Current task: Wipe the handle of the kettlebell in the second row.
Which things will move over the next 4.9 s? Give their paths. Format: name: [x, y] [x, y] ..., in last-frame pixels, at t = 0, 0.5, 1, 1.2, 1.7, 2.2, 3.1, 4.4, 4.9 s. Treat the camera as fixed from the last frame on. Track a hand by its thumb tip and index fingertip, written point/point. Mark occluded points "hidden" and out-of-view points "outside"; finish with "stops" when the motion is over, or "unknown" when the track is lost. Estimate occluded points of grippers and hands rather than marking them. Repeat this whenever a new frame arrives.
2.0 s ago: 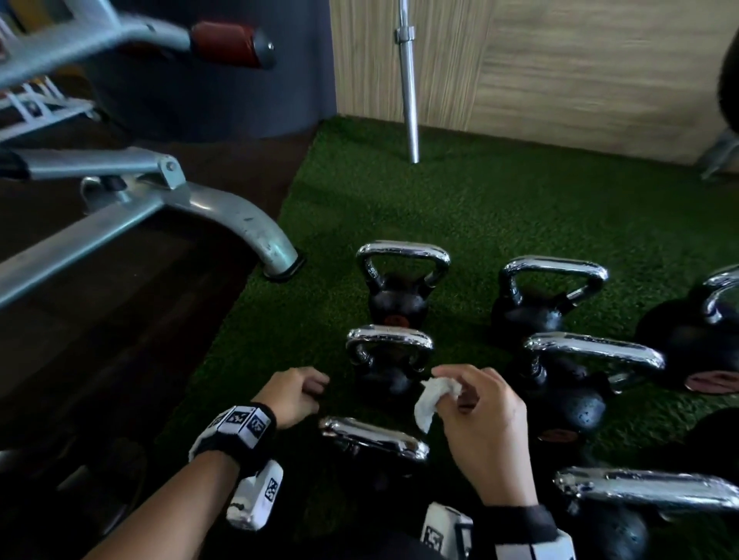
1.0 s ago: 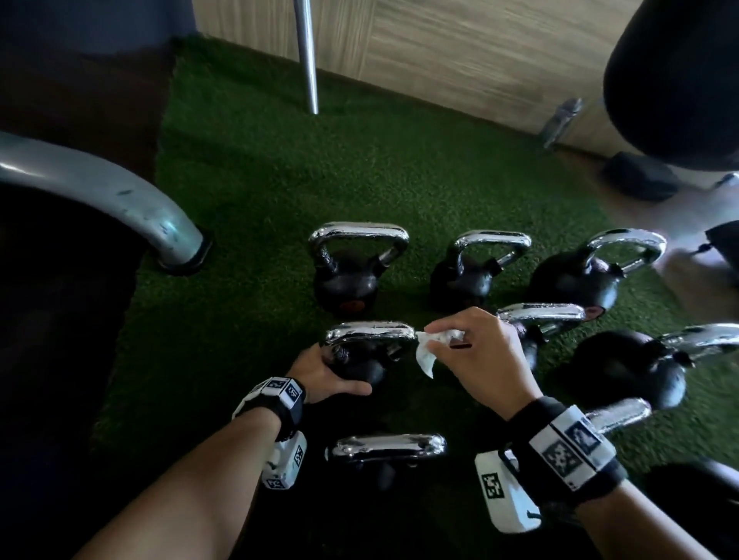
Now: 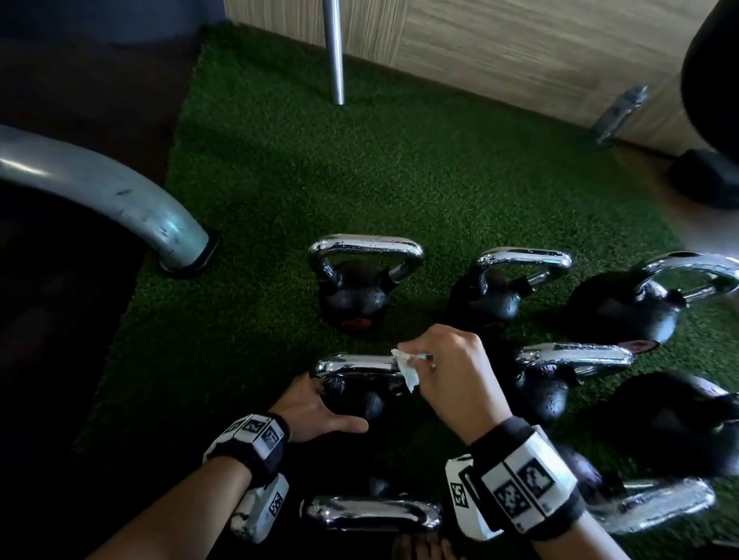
white wet wipe: [406, 367] [425, 371] [409, 389] [425, 378] [405, 321] [386, 344] [309, 369] [354, 328] [359, 332]
black kettlebell with chrome handle: [359, 388] [365, 390] [363, 389] [361, 391] [380, 388] [380, 388] [377, 387] [377, 378] [381, 372]
left hand: [369, 426]/[361, 374] [366, 427]/[358, 373] [366, 429]/[354, 367] [330, 432]/[343, 383] [396, 293]/[410, 293] [370, 350]/[383, 320] [309, 387]/[317, 381] [354, 337]/[353, 325] [358, 340]/[355, 331]
right hand: [420, 359]/[400, 349] [424, 372]/[419, 367] [406, 391]/[410, 379] [427, 380]/[427, 367] [406, 331]/[427, 304] [424, 390]/[418, 368] [381, 408]/[389, 382] [369, 391]/[363, 356] [369, 386]/[363, 354]

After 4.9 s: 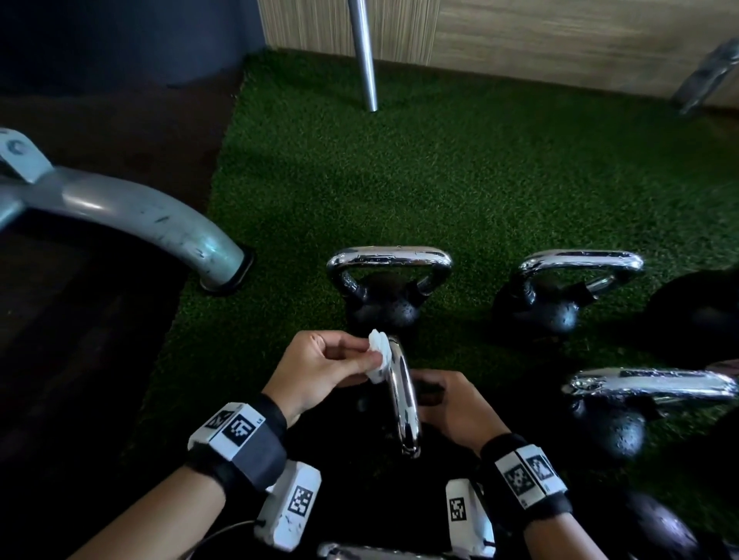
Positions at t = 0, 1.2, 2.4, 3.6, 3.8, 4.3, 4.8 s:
white wet wipe: [379, 352] [389, 446] [421, 339] [411, 344] [404, 332] [381, 348] [372, 413]
black kettlebell with chrome handle: [390, 404] [388, 403] [384, 401] [388, 396] [381, 390] [374, 382] [365, 376]
left hand: [377, 361]/[375, 351] [381, 453]/[381, 450] [368, 445]/[365, 351] [402, 439]/[400, 344] [394, 436]/[387, 341] [391, 423]/[391, 358] [380, 423]/[374, 388]
right hand: [391, 412]/[389, 374] [395, 416]/[396, 377] [423, 349]/[425, 328] [407, 356]/[405, 338] [407, 344]/[403, 326] [384, 356]/[382, 341] [373, 417]/[377, 402]

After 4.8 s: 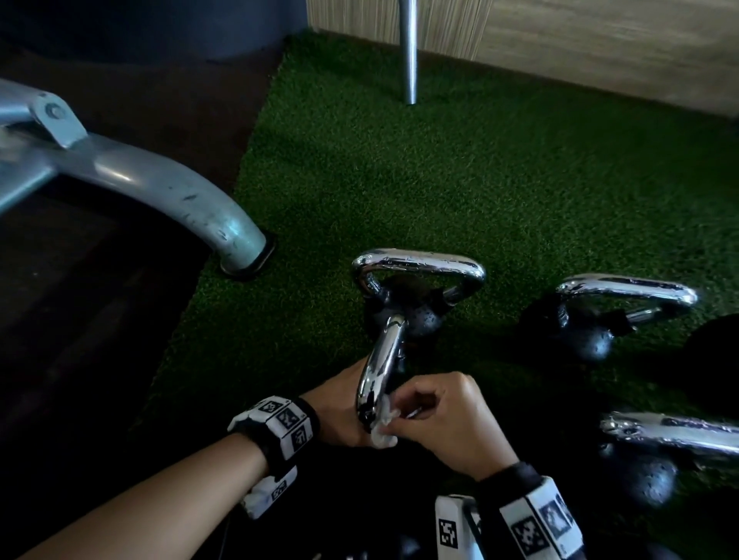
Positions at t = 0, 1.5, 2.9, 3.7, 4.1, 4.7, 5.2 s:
white wet wipe: [385, 425] [425, 397] [448, 414] [477, 323] [469, 249] [423, 256] [471, 267]
black kettlebell with chrome handle: [380, 383] [396, 418] [400, 423] [405, 428] stops
left hand: [389, 432]/[387, 396] [394, 467]/[411, 375] [384, 446]/[399, 389] [344, 357]/[366, 339] [384, 322]/[371, 286] [408, 317]/[402, 292] [409, 315]/[403, 291]
right hand: [385, 430]/[391, 414] [405, 422]/[428, 392] [449, 419]/[439, 374] [484, 335]/[483, 316] [485, 261]/[473, 233] [434, 262]/[426, 238] [490, 273]/[471, 253]

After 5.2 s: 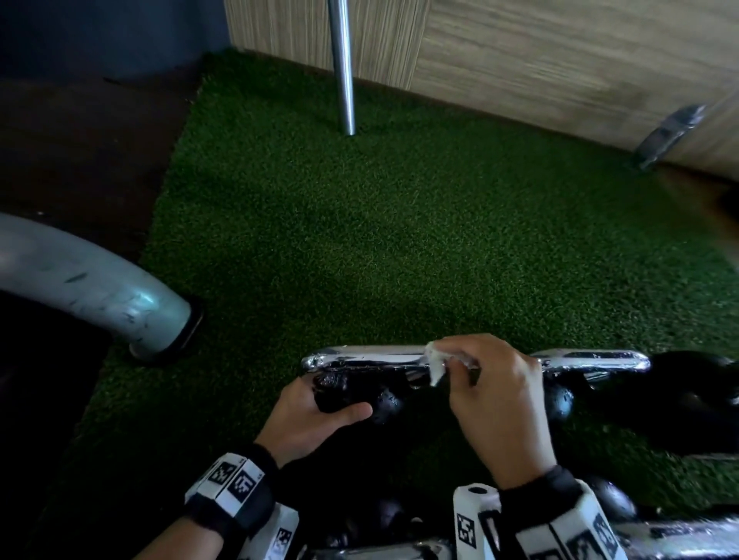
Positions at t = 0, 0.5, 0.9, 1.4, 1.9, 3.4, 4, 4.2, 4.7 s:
white wet wipe: [438, 360] [432, 389] [469, 383] [410, 346] [396, 339] [327, 346] [362, 325] [369, 297] [378, 332]
black kettlebell with chrome handle: [367, 387] [371, 386] [384, 401] [384, 401] [386, 385] [377, 379] stops
left hand: [370, 410]/[360, 377] [369, 411]/[357, 382] [299, 342]/[299, 311] [400, 354]/[417, 330] [383, 368]/[386, 342] [332, 343]/[332, 330] [366, 340]/[367, 320] [372, 319]/[375, 300] [376, 337]/[377, 322]
right hand: [458, 364]/[436, 346] [439, 391]/[428, 383] [470, 379]/[470, 369] [401, 364]/[443, 341] [398, 406]/[408, 371] [424, 426]/[420, 417] [377, 408]/[373, 367] [375, 408]/[378, 363] [374, 405]/[381, 363]

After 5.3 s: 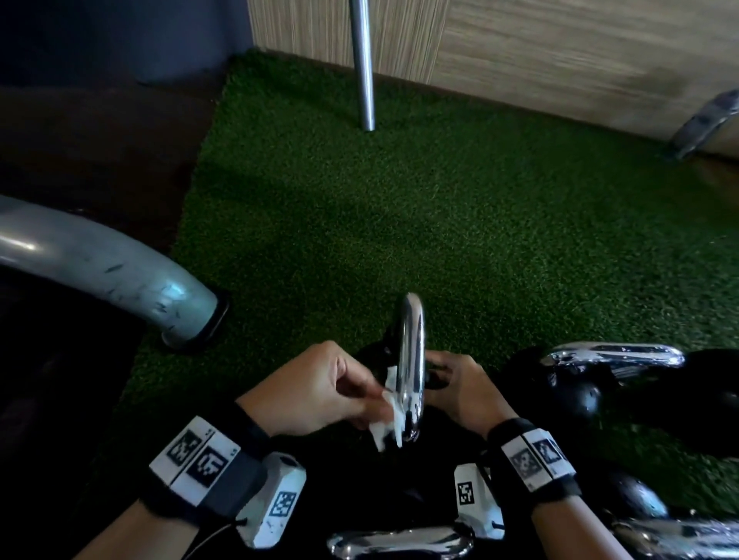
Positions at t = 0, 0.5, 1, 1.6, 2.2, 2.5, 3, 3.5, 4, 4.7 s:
white wet wipe: [389, 416] [382, 416] [375, 358] [430, 331] [416, 334] [416, 336] [412, 318] [415, 295] [404, 321] [358, 381]
black kettlebell with chrome handle: [398, 372] [394, 370] [397, 375] [397, 375] [393, 370] [391, 368] [380, 357] [381, 361] [381, 361] [364, 333]
left hand: [394, 408]/[394, 404] [382, 431]/[387, 413] [360, 370]/[371, 350] [357, 384]/[367, 335] [399, 418]/[382, 337] [397, 419]/[383, 334] [392, 408]/[381, 330] [393, 412]/[387, 326] [392, 409]/[385, 328] [378, 397]/[365, 377]
right hand: [398, 396]/[404, 354] [399, 399]/[406, 350] [391, 388]/[385, 319] [432, 349]/[443, 315] [410, 345]/[417, 322] [404, 345]/[411, 326] [407, 320]/[413, 303] [422, 302]/[419, 284] [407, 333]/[395, 316] [363, 380]/[362, 367]

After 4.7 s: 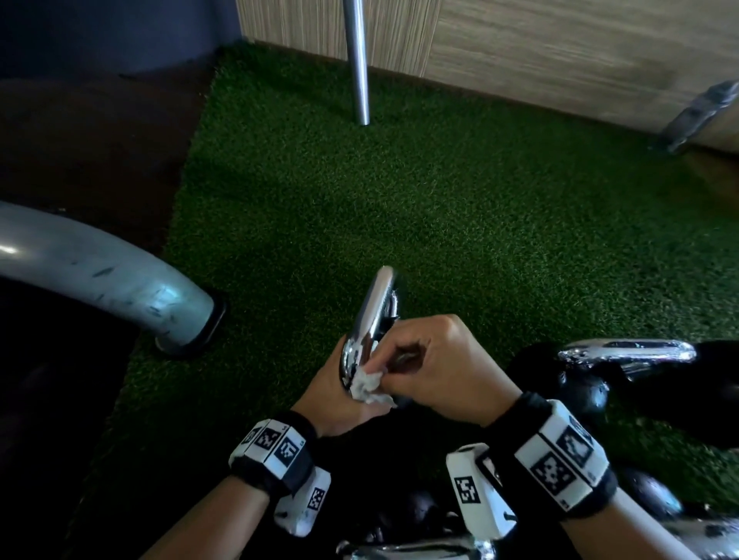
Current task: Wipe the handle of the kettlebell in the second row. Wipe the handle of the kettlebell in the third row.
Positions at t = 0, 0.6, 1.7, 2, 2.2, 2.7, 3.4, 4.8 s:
white wet wipe: [369, 387] [371, 379] [401, 339] [413, 312] [412, 311] [383, 312] [449, 340] outside
black kettlebell with chrome handle: [372, 335] [366, 346] [383, 360] [384, 359] [382, 359] [387, 358] [405, 385] [392, 386]
left hand: [385, 400]/[371, 379] [377, 405]/[369, 371] [393, 413]/[388, 336] [394, 413]/[387, 329] [395, 414]/[385, 328] [397, 415]/[389, 327] [415, 440]/[386, 331] [554, 425]/[560, 387]
right hand: [375, 385]/[374, 371] [364, 370]/[358, 364] [397, 335]/[391, 328] [401, 329]/[413, 316] [399, 325]/[414, 314] [414, 316]/[418, 315] [437, 347]/[421, 303] outside

